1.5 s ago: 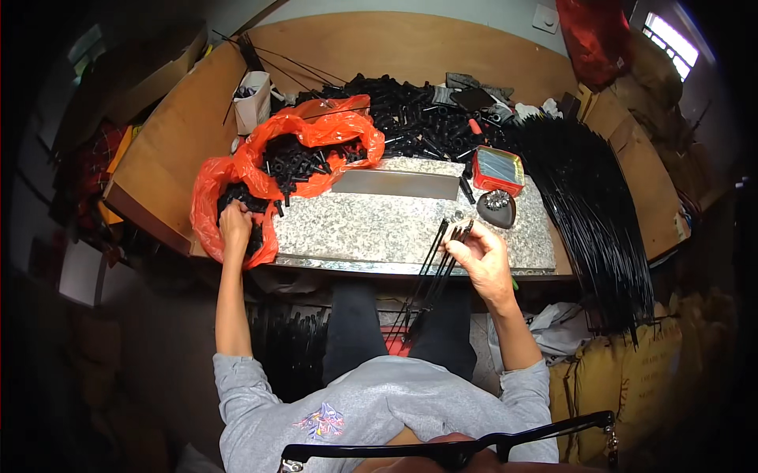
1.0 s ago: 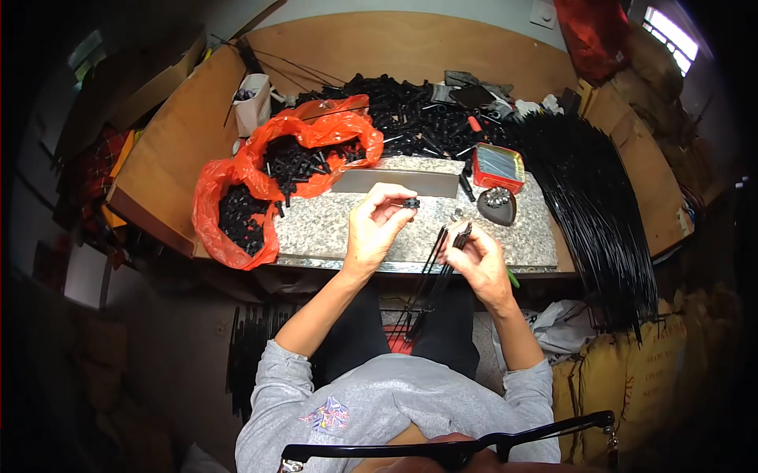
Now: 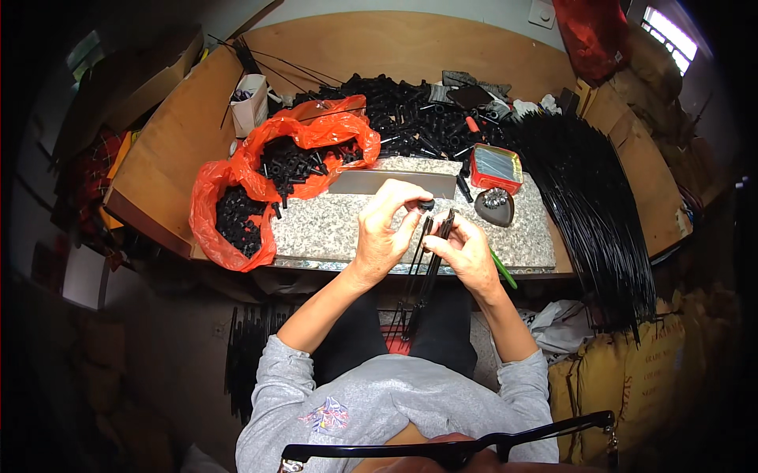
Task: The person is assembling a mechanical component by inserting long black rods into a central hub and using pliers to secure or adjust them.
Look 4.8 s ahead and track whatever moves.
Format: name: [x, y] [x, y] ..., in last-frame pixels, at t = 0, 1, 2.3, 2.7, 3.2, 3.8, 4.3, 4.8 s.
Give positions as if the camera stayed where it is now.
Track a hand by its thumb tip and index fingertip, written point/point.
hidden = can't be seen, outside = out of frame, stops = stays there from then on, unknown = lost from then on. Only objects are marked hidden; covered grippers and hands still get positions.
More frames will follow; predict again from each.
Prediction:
black plastic hub: [426, 205] [427, 217] [428, 217] [418, 225] [398, 245] [393, 265] [386, 264] [369, 258]
bundle of black umbrella ribs: [424, 272] [425, 275] [421, 279] [415, 286] [402, 283] [399, 294] [393, 295] [380, 296]
green-handled pliers: [497, 265] [497, 265] [497, 265] [497, 265] [497, 265] [497, 265] [497, 265] [470, 240]
left hand: [416, 210]/[426, 196] [425, 229]/[429, 208] [428, 231]/[429, 205] [424, 238]/[429, 215] [407, 254]/[411, 238] [400, 276]/[404, 266] [391, 271]/[395, 266] [377, 264]/[382, 258]
right hand: [426, 243]/[429, 231] [424, 249]/[420, 227] [419, 244]/[424, 233] [422, 258]/[425, 247] [407, 262]/[410, 250] [403, 268]/[405, 257] [405, 273]/[411, 266] [463, 258]/[479, 240]

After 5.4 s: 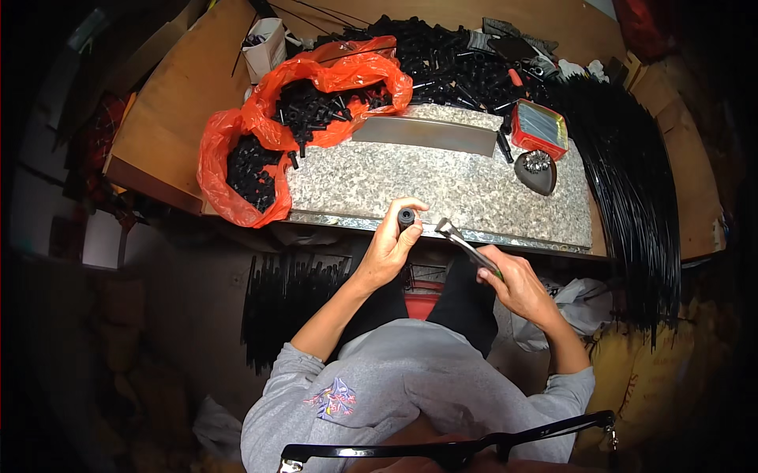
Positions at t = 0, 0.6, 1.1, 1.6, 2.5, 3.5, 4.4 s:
black plastic hub: [406, 216] [407, 230] [404, 226] [411, 231] [413, 234] [416, 227] [425, 229]
green-handled pliers: [474, 252] [465, 251] [456, 282] [461, 283] [462, 256] [531, 147] [532, 188]
left hand: [423, 226]/[422, 207] [410, 234]/[425, 221] [401, 228]/[423, 225] [404, 233]/[433, 228] [409, 237]/[430, 234] [422, 234]/[428, 207] [430, 235]/[439, 208]
right hand: [484, 273]/[479, 262] [491, 267]/[485, 246] [478, 283]/[463, 317] [475, 297]/[466, 305] [470, 275]/[478, 260] [540, 166]/[547, 155] [502, 209]/[511, 197]

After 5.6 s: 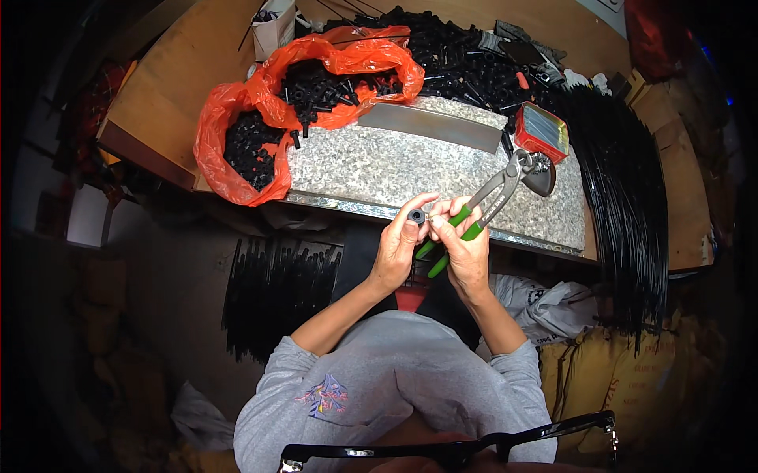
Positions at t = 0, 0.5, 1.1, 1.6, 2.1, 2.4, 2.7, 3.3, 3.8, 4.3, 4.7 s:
black plastic hub: [417, 218] [414, 217] [391, 209] [399, 213] [400, 218] [400, 226] [391, 218] [89, 317] hidden hidden hidden
bundle of black umbrella ribs: [416, 263] [413, 261] [398, 258] [403, 259] [402, 256] [407, 261] [406, 260] [176, 314] hidden hidden hidden
green-handled pliers: [478, 208] [479, 200] [463, 234] [472, 231] [469, 250] [470, 259] [458, 266] [510, 187] [516, 200] stops
left hand: [414, 221]/[431, 197] [411, 218]/[428, 196] [385, 209]/[415, 196] [395, 214]/[421, 207] [397, 223]/[420, 210] [421, 235]/[412, 222] [409, 230]/[410, 212] [114, 325]/[112, 282] [330, 263]/[320, 249] [397, 238]/[407, 233] [389, 185]/[396, 184]
right hand: [434, 221]/[451, 212] [429, 222]/[446, 211] [477, 238]/[489, 229] [483, 232]/[493, 225] [466, 267]/[474, 264] [463, 278]/[477, 282] [444, 279]/[450, 287] [522, 200]/[525, 180] [563, 227]/[551, 206] [603, 206]/[607, 197] [638, 203]/[649, 203]

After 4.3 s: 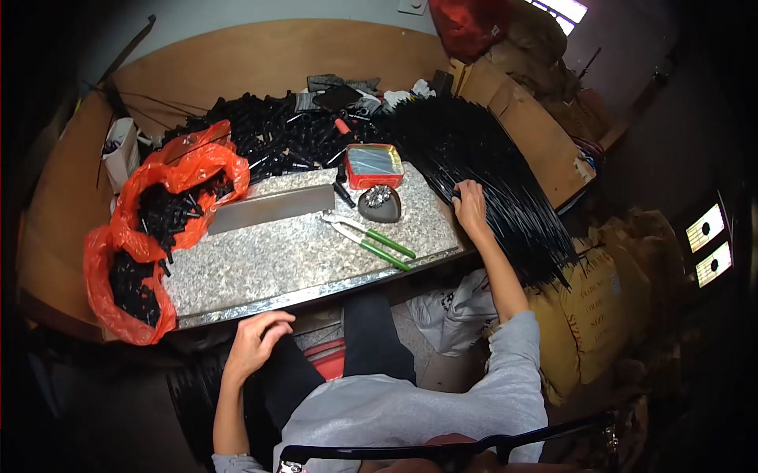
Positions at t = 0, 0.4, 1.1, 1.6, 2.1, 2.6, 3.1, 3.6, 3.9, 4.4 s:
bundle of black umbrella ribs: hidden hidden [511, 158] [504, 141] [355, 158] [264, 224] [289, 218] [296, 152] [291, 220] [290, 257]
left hand: [278, 326]/[284, 317] [252, 282]/[257, 278] [251, 284]/[256, 280] [249, 278]/[256, 276] [280, 257]/[268, 229] [217, 194]/[208, 174] [273, 194]/[311, 196] [226, 187]/[252, 162] [307, 258]/[308, 214] [315, 308]/[329, 270]
right hand: [456, 197]/[456, 188] [492, 173]/[503, 167] [505, 154]/[510, 149] [498, 144]/[502, 156] [408, 235]/[412, 230] [336, 287]/[335, 271] [308, 245]/[281, 262] [281, 143]/[265, 149] [295, 269]/[288, 271] [342, 296]/[339, 284]

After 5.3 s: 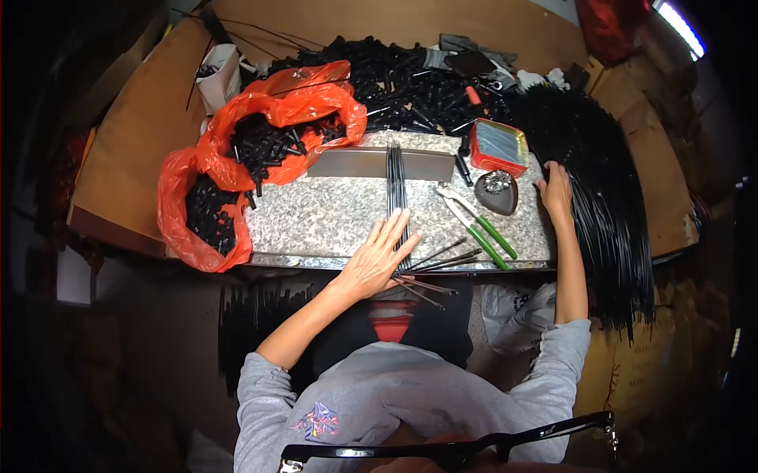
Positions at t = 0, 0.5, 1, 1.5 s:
bundle of black umbrella ribs: [398, 215] [390, 224] [383, 216] [402, 211]
single black umbrella rib: hidden [403, 220] [413, 212] [421, 217]
left hand: [409, 279]/[413, 234] [399, 282]/[390, 251] [401, 284]/[395, 228] [411, 287]/[406, 230]
right hand: [541, 174]/[548, 162] [399, 206]/[401, 194] [411, 200]/[415, 196] [408, 197]/[412, 188]

